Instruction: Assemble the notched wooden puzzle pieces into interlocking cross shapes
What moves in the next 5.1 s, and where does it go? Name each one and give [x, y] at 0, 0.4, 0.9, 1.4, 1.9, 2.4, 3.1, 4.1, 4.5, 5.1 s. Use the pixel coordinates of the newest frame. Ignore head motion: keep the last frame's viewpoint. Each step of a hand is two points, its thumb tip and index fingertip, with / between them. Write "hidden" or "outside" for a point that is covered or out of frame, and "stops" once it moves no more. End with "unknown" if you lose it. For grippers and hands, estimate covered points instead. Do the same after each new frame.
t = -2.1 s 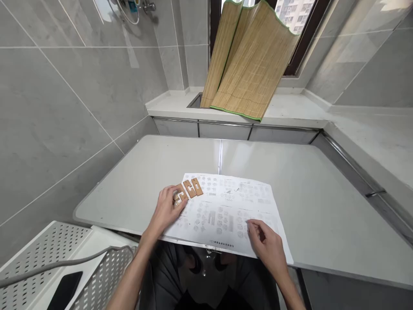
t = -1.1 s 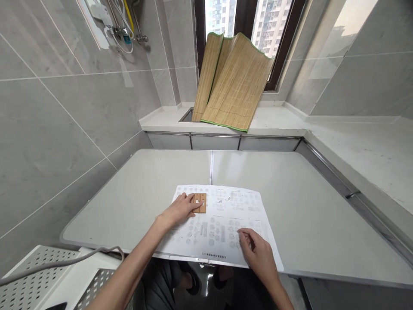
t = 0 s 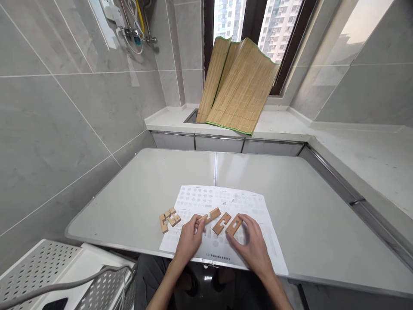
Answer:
flat brown notched wooden piece: [212, 216] [220, 233] [223, 248] [226, 252] [222, 260] [217, 272] [223, 279] [218, 274] [203, 255] [197, 253]
flat brown slotted wooden piece: [234, 226] [234, 233] [237, 246] [242, 252] [239, 260] [233, 274] [226, 279] [228, 276] [203, 257] [202, 252]
flat brown notched wooden piece: [222, 223] [222, 223] [222, 223] [222, 223] [222, 223] [222, 223] [222, 223] [222, 223] [221, 226] [210, 242]
left hand: [207, 219]/[206, 227] [212, 231]/[210, 244] [214, 243]/[212, 255] [214, 248]/[214, 261] [216, 253]/[213, 269] [214, 263]/[210, 281] [221, 270]/[220, 290] [218, 266]/[218, 287] [196, 254]/[199, 264] [193, 250]/[199, 255]
right hand: [231, 232]/[238, 215] [234, 248]/[234, 219] [240, 271]/[237, 228] [252, 282]/[240, 233] [244, 289]/[238, 237] [237, 300]/[230, 246] [234, 306]/[221, 251] [237, 304]/[223, 248] [221, 245]/[226, 218] [213, 264]/[211, 222]

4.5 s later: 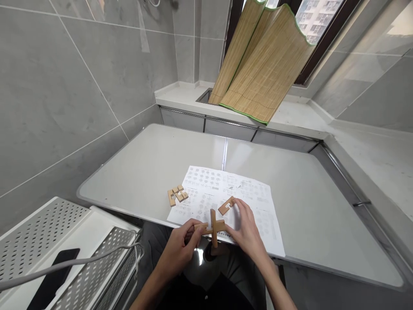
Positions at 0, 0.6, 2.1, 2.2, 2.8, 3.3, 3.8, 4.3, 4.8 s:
flat brown notched wooden piece: [214, 227] [208, 225] [220, 228] [223, 226] [277, 192] [271, 189] stops
flat brown slotted wooden piece: [214, 229] [213, 225] [221, 230] [223, 228] [276, 191] [270, 188] stops
flat brown notched wooden piece: [226, 206] [220, 217] [224, 228] [226, 226] [276, 191] [270, 188] stops
pale notched wooden block: [171, 198] [171, 198] [171, 198] [171, 198] [173, 198] [173, 198] [219, 216] [222, 221] [218, 211]
pale notched wooden block: [177, 194] [177, 194] [177, 194] [177, 194] [177, 195] [176, 195] [225, 215] [234, 217] [234, 217]
pale notched wooden block: [183, 191] [183, 191] [183, 191] [183, 191] [183, 193] [181, 192] [228, 213] [237, 219] [240, 218]
left hand: [207, 226]/[207, 235] [204, 222]/[207, 227] [212, 225]/[218, 205] [210, 223]/[216, 204] [185, 202]/[176, 184] [185, 198]/[178, 184] [230, 228]/[230, 203] [225, 238]/[225, 211] [225, 223]/[221, 203]
right hand: [225, 222]/[233, 199] [222, 236]/[223, 200] [222, 247]/[216, 217] [228, 243]/[221, 217] [271, 195]/[280, 190] [268, 193]/[278, 186] [261, 221]/[258, 215] [237, 231]/[237, 221] [243, 227]/[242, 222]

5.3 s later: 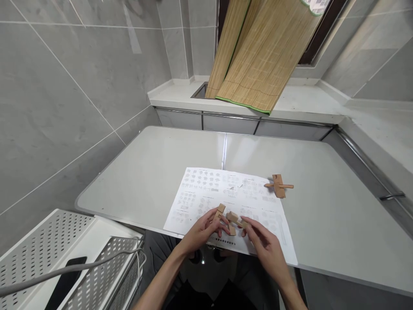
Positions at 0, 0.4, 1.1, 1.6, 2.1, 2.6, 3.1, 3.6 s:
pale notched wooden block: [218, 214] [221, 221] [221, 225] [215, 226] [207, 220] [216, 230] [216, 233] [218, 233]
pale notched wooden block: [236, 220] [224, 218] [222, 222] [216, 221] [209, 216] [216, 223] stops
left hand: [223, 220]/[228, 211] [229, 232]/[226, 207] [228, 240]/[226, 213] [225, 242]/[221, 214] [219, 229]/[214, 209] [229, 243]/[221, 214] [232, 248]/[224, 218] [232, 250]/[225, 218]
right hand: [247, 226]/[241, 219] [234, 223]/[230, 219] [232, 227]/[231, 224] [229, 218]/[226, 220] [225, 236]/[231, 232] [234, 237]/[230, 231] [232, 233]/[230, 229] [236, 228]/[230, 219]

